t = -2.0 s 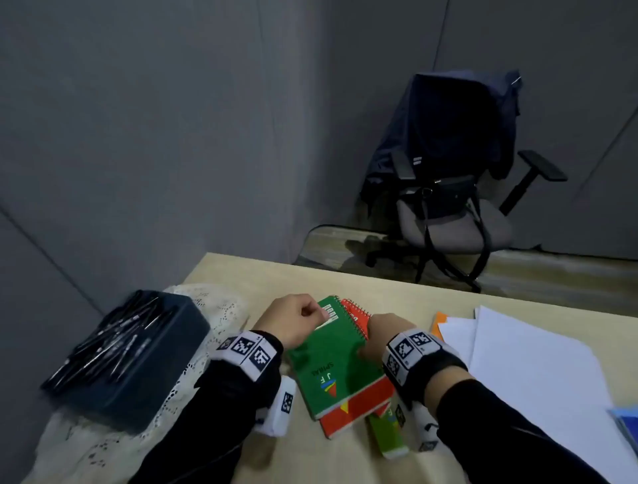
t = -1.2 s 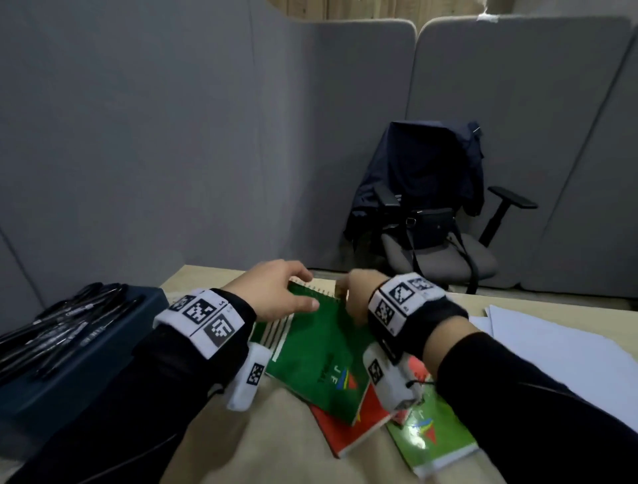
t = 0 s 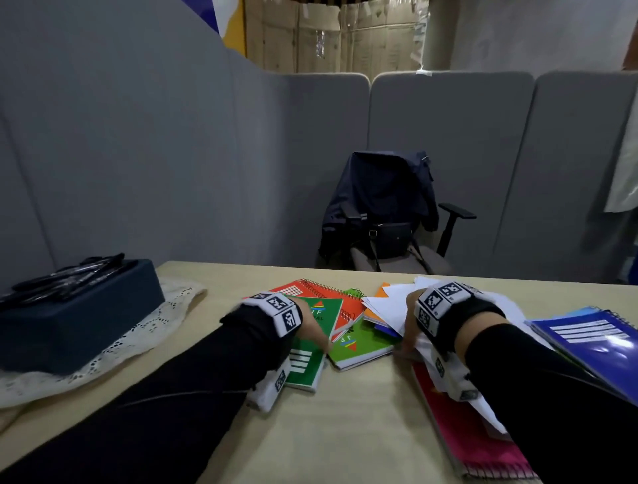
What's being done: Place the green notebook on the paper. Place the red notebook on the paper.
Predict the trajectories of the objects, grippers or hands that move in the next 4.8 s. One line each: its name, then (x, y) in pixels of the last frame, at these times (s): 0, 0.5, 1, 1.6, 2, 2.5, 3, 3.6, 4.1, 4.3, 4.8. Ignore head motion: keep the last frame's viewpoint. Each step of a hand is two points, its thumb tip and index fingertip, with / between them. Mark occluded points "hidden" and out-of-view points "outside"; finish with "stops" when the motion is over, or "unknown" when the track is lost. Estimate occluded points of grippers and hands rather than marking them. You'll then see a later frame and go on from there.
dark green spiral notebook: (309, 341) (311, 347) (272, 350) (249, 356) (257, 358) (250, 367) (249, 372) (187, 406) (201, 403) (200, 403) (169, 375)
large red spiral notebook: (329, 299) (329, 299) (329, 299) (329, 299) (329, 299) (329, 299) (329, 299) (329, 299) (293, 312) (297, 314) (297, 270)
white paper sheet: (469, 319) (440, 334) (358, 300) (313, 338) (322, 338) (319, 333) (315, 336) (267, 376) (267, 375) (267, 376) (200, 326)
left hand: (339, 351)/(304, 335) (314, 323)/(302, 331) (219, 285)/(244, 286) (251, 293)/(273, 270) (264, 299)/(285, 275) (262, 308)/(283, 287) (265, 315)/(284, 292) (262, 310)/(257, 315) (264, 303)/(261, 309) (266, 300)/(262, 306) (283, 248)/(278, 235)
right hand: (404, 325)/(414, 309) (424, 306)/(427, 305) (288, 309)/(291, 310) (364, 313)/(373, 307) (347, 318)/(363, 303) (351, 320)/(366, 317) (344, 326)/(356, 317) (259, 344)/(277, 339) (311, 320)/(333, 315) (322, 306)/(328, 297) (302, 224)/(296, 210)

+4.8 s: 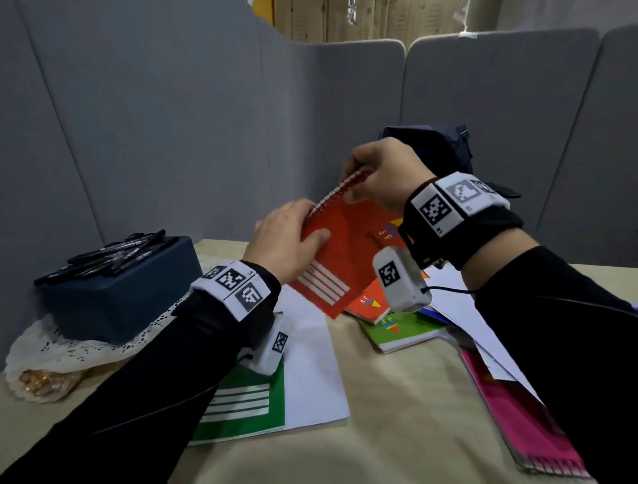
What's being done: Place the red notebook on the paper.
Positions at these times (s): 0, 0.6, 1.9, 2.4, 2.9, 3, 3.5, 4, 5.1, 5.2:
large red spiral notebook: (344, 247) (347, 292) (412, 389) (396, 398) (371, 388) (375, 388) (389, 399) (383, 400) stops
left hand: (327, 225)/(320, 211) (298, 241)/(287, 229) (371, 337)/(349, 323) (370, 331)/(347, 324) (354, 313)/(361, 298) (356, 312)/(348, 317) (370, 346)/(356, 330) (368, 329)/(367, 330) (373, 355)/(356, 326) (377, 359)/(356, 328)
right hand: (347, 199)/(343, 184) (357, 278)/(361, 279) (474, 340)/(492, 331) (466, 328)/(485, 332) (447, 334)/(469, 315) (448, 332)/(467, 310) (465, 343)/(476, 315) (467, 323)/(466, 311) (446, 330)/(454, 306) (448, 323)/(457, 307)

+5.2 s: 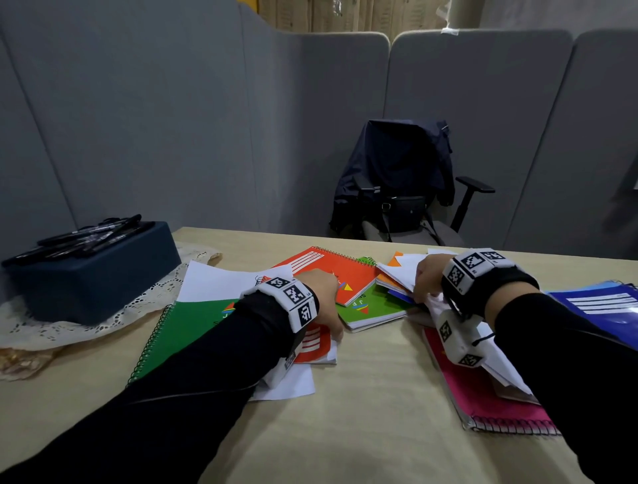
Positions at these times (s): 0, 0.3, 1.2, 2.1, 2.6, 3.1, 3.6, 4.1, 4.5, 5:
large red spiral notebook: (313, 339) (313, 340) (311, 339) (314, 340) (312, 341) (312, 337) (310, 339) (289, 323) (278, 320) (256, 310)
white paper sheet: hidden hidden (457, 298) (458, 298) (458, 298) (463, 303) (478, 308) (391, 193) (359, 191) (321, 282)
left hand: (344, 337)/(326, 309) (347, 340)/(330, 308) (341, 335)/(329, 308) (337, 330)/(326, 317) (336, 330)/(325, 317) (328, 319)/(330, 308) (319, 314)/(321, 316) (280, 265)/(293, 246) (263, 256)/(269, 255) (267, 258)/(275, 250)
right hand: (413, 304)/(422, 290) (403, 287)/(408, 277) (388, 264)/(384, 262) (471, 367)/(449, 307) (464, 357)/(451, 300) (465, 310)/(468, 295) (491, 273)/(496, 280) (441, 202)/(436, 207) (402, 210)/(405, 205) (372, 281)/(373, 274)

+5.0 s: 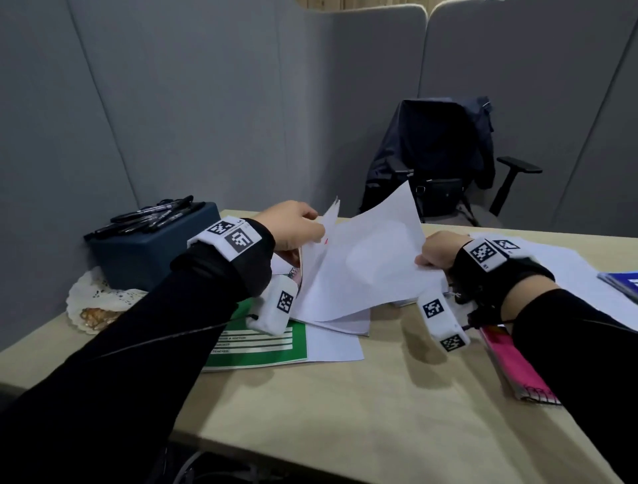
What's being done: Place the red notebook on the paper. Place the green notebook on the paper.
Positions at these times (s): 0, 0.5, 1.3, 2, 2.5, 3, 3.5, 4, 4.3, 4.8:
large red spiral notebook: (309, 279) (325, 284) (280, 297) (289, 311) (285, 309) (283, 300) (257, 330) stops
red spiral notebook: (374, 250) (374, 250) (374, 250) (359, 248) (351, 242) (375, 190) (319, 267) (341, 300) stops
white paper sheet: (367, 257) (380, 264) (330, 267) (330, 292) (331, 292) (335, 339) stops
white paper sheet: (563, 269) (563, 269) (563, 269) (563, 269) (563, 269) (563, 269) (563, 269) (563, 269) (512, 278) (498, 266)
left hand: (317, 233)/(323, 225) (284, 280)/(294, 286) (273, 301)/(258, 297) (312, 271)/(298, 266) (306, 277)/(295, 277) (302, 283)/(289, 283) (289, 231)/(291, 241) (362, 303)/(330, 288) (375, 318)/(337, 293) (379, 323)/(342, 298)
right hand: (417, 258)/(417, 251) (406, 268)/(406, 259) (349, 271)/(342, 266) (368, 262)/(375, 261) (361, 281)/(357, 267) (400, 183)/(397, 178) (369, 224)/(345, 226) (469, 268)/(496, 252) (482, 285)/(495, 278) (489, 272)/(497, 269)

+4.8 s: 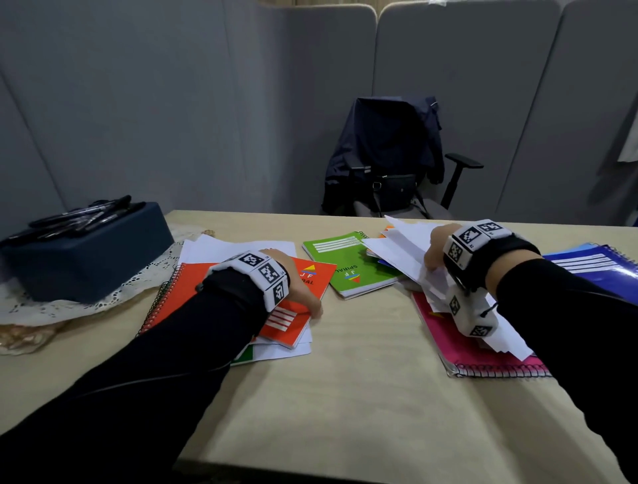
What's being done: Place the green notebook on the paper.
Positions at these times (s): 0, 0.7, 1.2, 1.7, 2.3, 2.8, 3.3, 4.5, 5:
red spiral notebook: (292, 299) (286, 297) (271, 287) (246, 279) (235, 282) (236, 284) (274, 288) (240, 301) (242, 310)
light green spiral notebook: (351, 263) (351, 263) (351, 263) (351, 263) (351, 263) (351, 263) (351, 263) (351, 263) (333, 254)
white paper sheet: (424, 254) (406, 183) (331, 192) (314, 256) (303, 258) (303, 259) (330, 271) (283, 284) (283, 286)
left hand: (325, 317)/(289, 294) (282, 255)/(292, 237) (246, 235)/(255, 222) (241, 225)/(252, 211) (239, 224)/(248, 233) (248, 218)/(256, 237) (264, 279)/(250, 292) (281, 256)/(257, 261) (283, 257)/(259, 259)
right hand: (428, 261)/(434, 258) (433, 204)/(432, 205) (379, 203)/(381, 202) (364, 249)/(363, 243) (366, 262)/(362, 262) (360, 268)/(355, 266) (340, 269)/(342, 273) (359, 219)/(365, 214) (342, 256)/(364, 246)

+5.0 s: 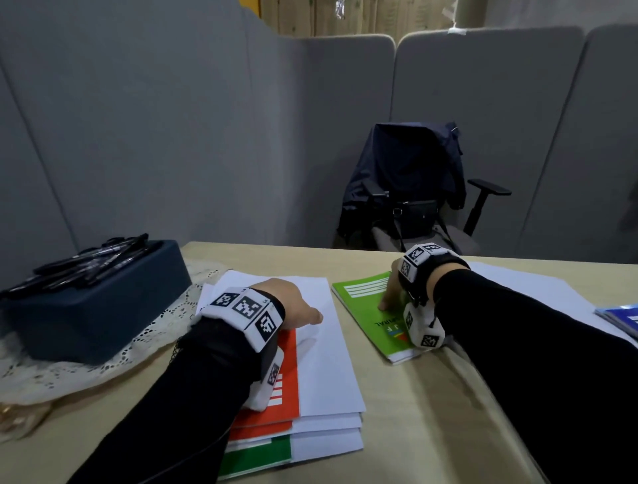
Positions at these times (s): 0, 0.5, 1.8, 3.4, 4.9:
red spiral notebook: (272, 379) (271, 388) (255, 412) stops
light green spiral notebook: (384, 314) (390, 309) (501, 483) outside outside
white paper sheet: (321, 349) (334, 361) (325, 374) stops
left hand: (318, 311)/(289, 311) (316, 321)/(284, 331) (408, 354)/(386, 351) (421, 364)/(386, 349) (386, 319)/(372, 331)
right hand: (382, 305)/(405, 292) (387, 256)/(382, 240) (482, 338)/(511, 311) (509, 366)/(476, 304) (499, 323)/(500, 316)

